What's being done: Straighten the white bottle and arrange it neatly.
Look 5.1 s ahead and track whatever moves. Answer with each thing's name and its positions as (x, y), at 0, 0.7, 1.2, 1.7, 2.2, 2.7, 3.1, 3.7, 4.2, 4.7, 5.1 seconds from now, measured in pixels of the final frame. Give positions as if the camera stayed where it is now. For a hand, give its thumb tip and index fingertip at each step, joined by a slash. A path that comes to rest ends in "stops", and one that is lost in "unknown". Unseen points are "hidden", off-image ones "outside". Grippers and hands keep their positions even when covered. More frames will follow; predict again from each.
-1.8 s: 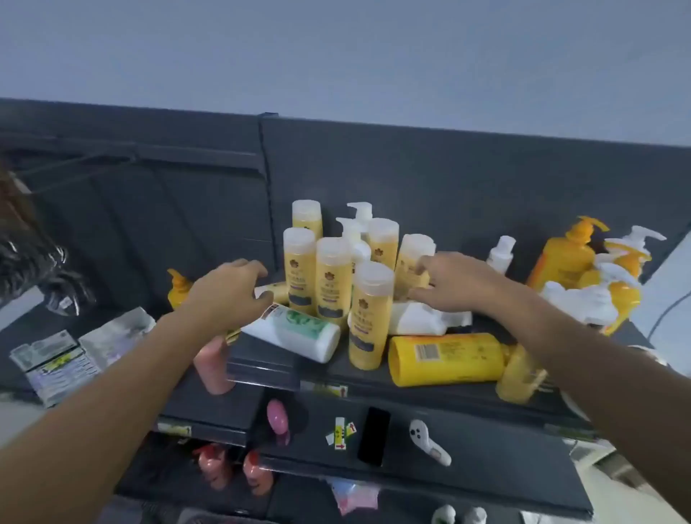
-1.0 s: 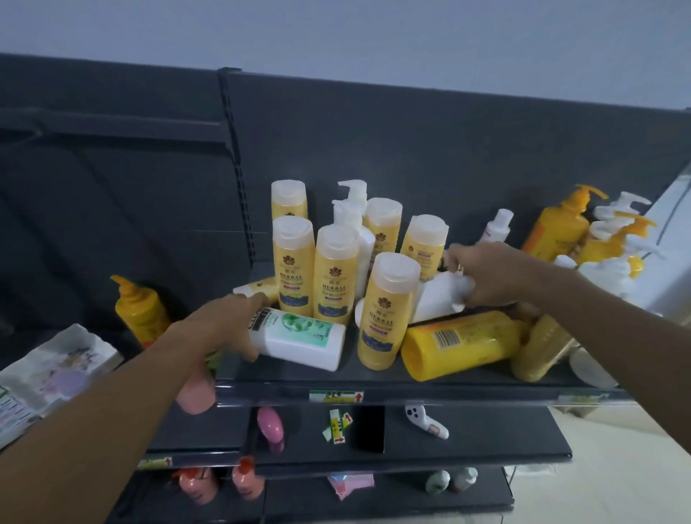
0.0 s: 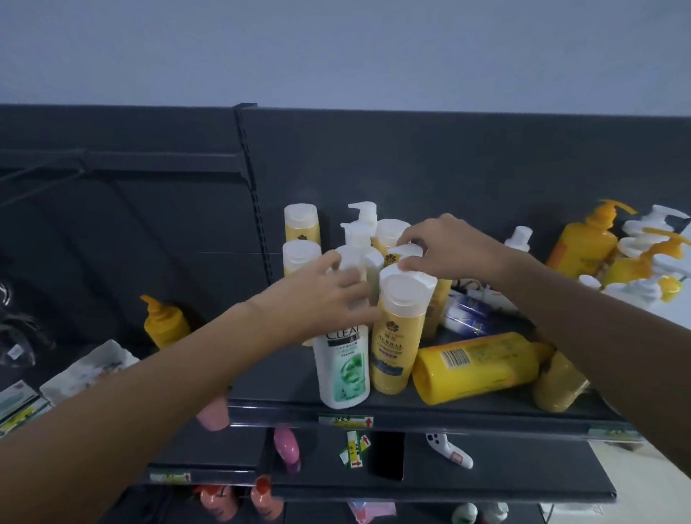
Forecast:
white CLEAR pump bottle: (343, 359) (345, 356) (305, 368) (383, 353) (389, 348) (389, 340) stops
white CLEAR pump bottle: (416, 277) (407, 300) (400, 322) (420, 306) (418, 298) (406, 292) stops
yellow bottle with white cap: (397, 336) (396, 338) (335, 337) (321, 335) (321, 335) (321, 335) (321, 335) (321, 335) (321, 335) (321, 335) (309, 333)
yellow bottle with white cap: (301, 265) (301, 265) (301, 265) (301, 265) (301, 265) (301, 265) (278, 271) (287, 275) (295, 274) (295, 282) (311, 275)
yellow bottle with white cap: (349, 261) (349, 261) (349, 261) (349, 261) (349, 261) (349, 261) (349, 261) (349, 261) (337, 278) (345, 293) (345, 301)
yellow bottle with white cap: (272, 313) (272, 313) (272, 313) (272, 313) (272, 313) (272, 313) (280, 310) (285, 248) (314, 238) stops
left hand: (304, 312)/(366, 306) (356, 316)/(341, 289) (311, 326)/(309, 294) (390, 311)/(391, 284) (402, 302)/(402, 275) (268, 264)/(262, 254) (267, 335)/(269, 301) (287, 252)/(288, 233) (325, 236)/(320, 225) (324, 232)/(315, 240) (319, 305)/(321, 263)
right hand: (398, 260)/(396, 245) (382, 313)/(381, 278) (314, 302)/(316, 292) (387, 273)/(376, 248) (428, 265)/(419, 246) (337, 235)/(334, 224) (297, 250)/(301, 239) (290, 264)/(296, 241) (330, 243)/(332, 229) (341, 274)/(339, 250) (342, 278)/(338, 251)

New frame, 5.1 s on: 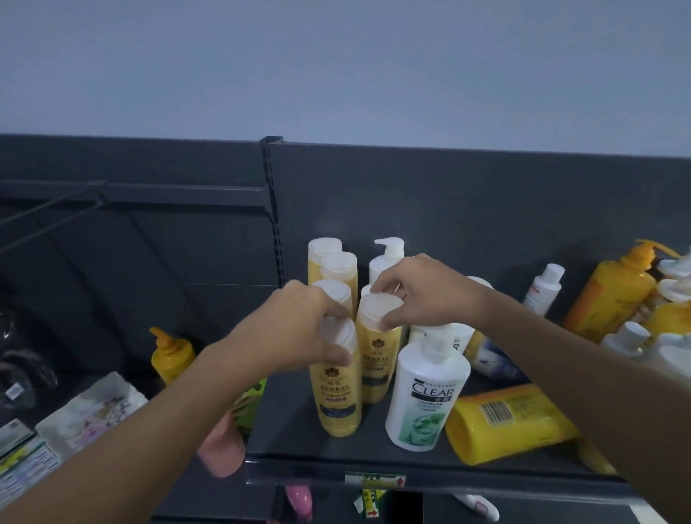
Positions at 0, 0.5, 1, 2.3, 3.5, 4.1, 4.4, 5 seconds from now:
white CLEAR pump bottle: (385, 266) (385, 266) (394, 261) (386, 201) (461, 247) (441, 277) (443, 269) (443, 269)
yellow bottle with white cap: (336, 380) (316, 378) stops
yellow bottle with white cap: hidden (424, 283) (421, 281) (401, 269) (407, 262) stops
left hand: (355, 359)/(353, 308) (344, 357)/(332, 319) (395, 240)/(399, 224) (393, 136)/(399, 127) (467, 204)/(467, 194) (447, 253)/(445, 238) (426, 261)/(423, 250) (392, 269)/(395, 257)
right hand: (377, 325)/(370, 294) (404, 271)/(401, 250) (423, 276)/(419, 250) (393, 260)/(390, 236) (480, 269)/(487, 269) (470, 301)/(468, 285) (469, 297)/(470, 278) (456, 289)/(446, 265)

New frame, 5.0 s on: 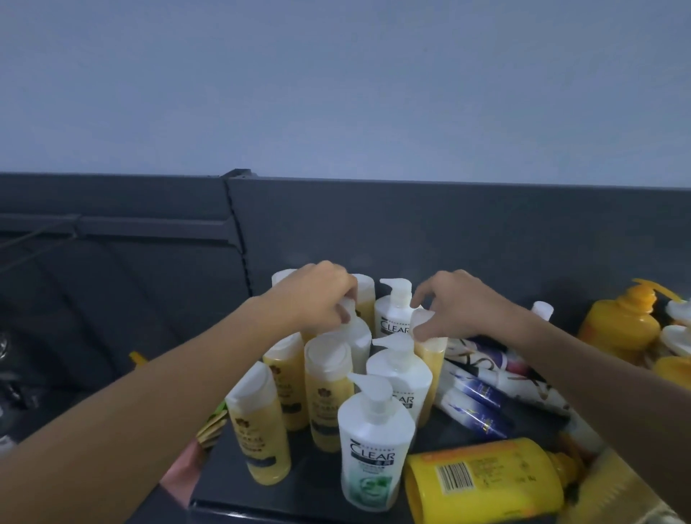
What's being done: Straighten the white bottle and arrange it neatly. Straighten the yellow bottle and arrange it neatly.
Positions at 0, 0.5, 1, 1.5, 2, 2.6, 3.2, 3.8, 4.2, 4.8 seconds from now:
white CLEAR pump bottle: (353, 339) (337, 294) (306, 271) (324, 240) (422, 273) (408, 335) (413, 355) stops
yellow bottle with white cap: (429, 362) (405, 337) (362, 335) (345, 321) stops
yellow bottle with white cap: (610, 492) (610, 492) (610, 492) (610, 492) (610, 492) (610, 492) (622, 490) (619, 485) (636, 488) (597, 508)
large yellow pump bottle: (484, 482) (484, 482) (484, 482) (484, 482) (484, 482) (484, 482) (484, 482) (459, 467) (518, 439) (517, 449)
left hand: (346, 309)/(353, 296) (330, 227)/(340, 217) (303, 182)/(315, 176) (328, 132)/(338, 127) (425, 184)/(430, 179) (417, 299)/(417, 292) (453, 324)/(447, 296) (554, 520)/(535, 443) (574, 444)/(536, 393) (526, 454)/(487, 422)
right hand: (414, 334)/(409, 305) (384, 312)/(396, 298) (347, 307)/(372, 306) (386, 288)/(394, 303) (485, 291)/(485, 302) (543, 321)/(546, 331) (665, 485)/(628, 415) (676, 485)/(651, 430) outside/(677, 440) outside/(613, 474)

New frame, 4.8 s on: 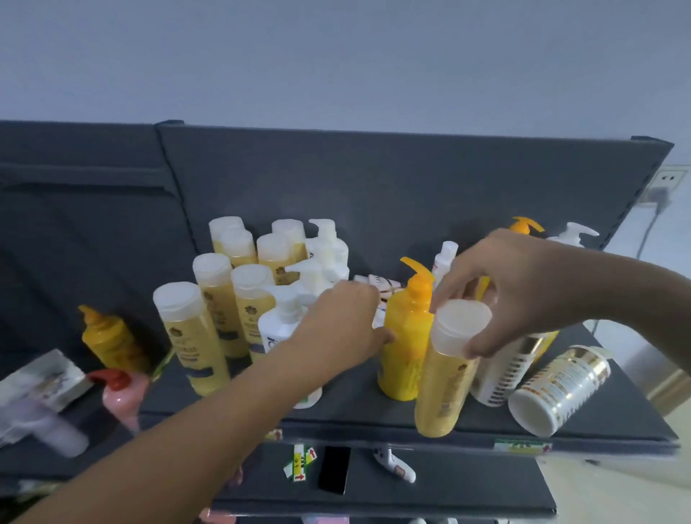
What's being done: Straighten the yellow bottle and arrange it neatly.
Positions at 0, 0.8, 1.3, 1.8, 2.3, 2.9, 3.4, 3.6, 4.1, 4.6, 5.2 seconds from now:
white CLEAR pump bottle: (285, 340) (285, 340) (285, 340) (291, 355) (306, 356) (318, 361) stops
white CLEAR pump bottle: (310, 290) (310, 290) (310, 290) (310, 290) (326, 297) (343, 314) (358, 329) stops
yellow bottle with white cap: (449, 368) (226, 348) (246, 347) (251, 362) stops
large yellow pump bottle: (407, 344) (409, 343) (409, 343) (409, 343) (409, 343) (409, 343) (409, 342) (406, 343) (424, 352) (456, 350) (457, 350)
white and gold pump bottle: (505, 367) (505, 367) (505, 367) (505, 367) (505, 367) (505, 367) (526, 345) (544, 346) outside outside (652, 298)
left hand: (397, 332)/(374, 314) (182, 320)/(198, 279) (191, 310)/(205, 267) (294, 300)/(295, 270) (316, 308)/(318, 282) (394, 277)/(390, 252) (436, 293)/(443, 281) (429, 308)/(442, 288) (460, 304)/(467, 287) (491, 300)/(499, 289) (490, 303)/(498, 289)
right hand: (461, 362)/(431, 318) (197, 327)/(209, 292) (210, 323)/(231, 288) (321, 257)/(324, 238) (320, 275)/(314, 265) (427, 262)/(431, 243) (541, 275)/(545, 277) (529, 288)/(540, 284) (677, 191)/(674, 196) outside (621, 248)/(633, 250)

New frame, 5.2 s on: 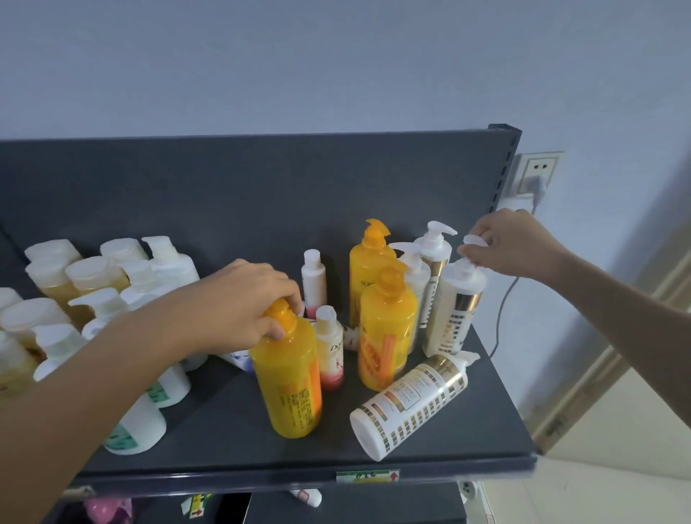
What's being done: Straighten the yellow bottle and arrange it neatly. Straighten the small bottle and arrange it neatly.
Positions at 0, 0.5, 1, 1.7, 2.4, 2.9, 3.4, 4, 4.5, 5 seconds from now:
large yellow pump bottle: (287, 376) (287, 374) (288, 375) (328, 386) (408, 390) (402, 391) stops
white and gold pump bottle: (455, 308) (444, 288) stops
white and gold pump bottle: (409, 405) (409, 405) (407, 403) (434, 368) (470, 364) (471, 362) (490, 336) stops
small white and pink bottle: (328, 348) (328, 348) (328, 348) (328, 348) (328, 348) (328, 348) (328, 348) (321, 355) (333, 391) (336, 390)
small white and blue Dove bottle: (232, 349) (232, 349) (232, 349) (232, 349) (232, 349) (232, 349) (232, 349) (265, 367) (275, 394) (264, 393)
left hand: (291, 325)/(304, 308) (284, 328)/(304, 308) (287, 328)/(305, 305) (356, 321)/(330, 313) (441, 319)/(418, 302) (358, 325)/(351, 302) (239, 347)/(240, 330) (225, 362)/(245, 331) (251, 388)/(262, 357) (225, 405)/(220, 378)
right hand: (460, 248)/(475, 248) (470, 324)/(493, 344) (448, 348)/(464, 356) (452, 287)/(447, 281) (482, 299)/(478, 285) (472, 294)/(473, 283) (301, 259)/(304, 254) (320, 347)/(320, 327) (337, 380)/(327, 359) (332, 381)/(324, 358)

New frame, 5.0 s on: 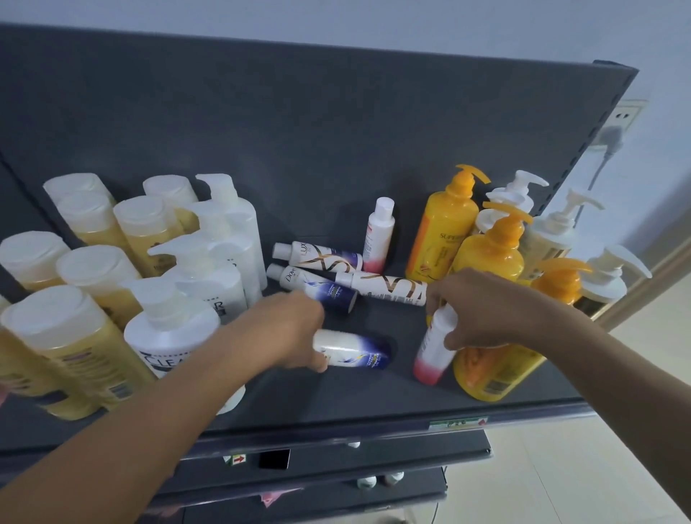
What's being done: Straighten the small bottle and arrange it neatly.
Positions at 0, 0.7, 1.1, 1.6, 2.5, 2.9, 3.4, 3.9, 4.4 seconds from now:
small white and blue Dove bottle: (348, 350) (299, 357) (297, 346) stops
small white and blue Dove bottle: (313, 287) (313, 287) (313, 287) (313, 287) (313, 287) (313, 287) (313, 287) (313, 287) (319, 309)
small white swirl-patterned bottle: (383, 286) (383, 286) (383, 286) (392, 303) (387, 295) (378, 296) (371, 350) stops
small white swirl-patterned bottle: (317, 258) (317, 258) (317, 258) (330, 258) (327, 268) (333, 260) (355, 269) (375, 284) (373, 285)
left hand: (326, 364)/(308, 336) (316, 353)/(288, 317) (317, 233)/(307, 225) (295, 244)/(301, 243) (298, 262)/(300, 256) (312, 267)/(307, 249) (354, 266)/(345, 247) (375, 280)/(368, 276) (288, 269)/(296, 266)
right hand: (446, 338)/(432, 315) (421, 340)/(418, 302) (390, 269)/(398, 272) (365, 295)/(370, 284) (366, 284)/(367, 252) (373, 287)/(380, 254) (364, 341)/(391, 310) (360, 351)/(391, 316) (395, 198)/(383, 185)

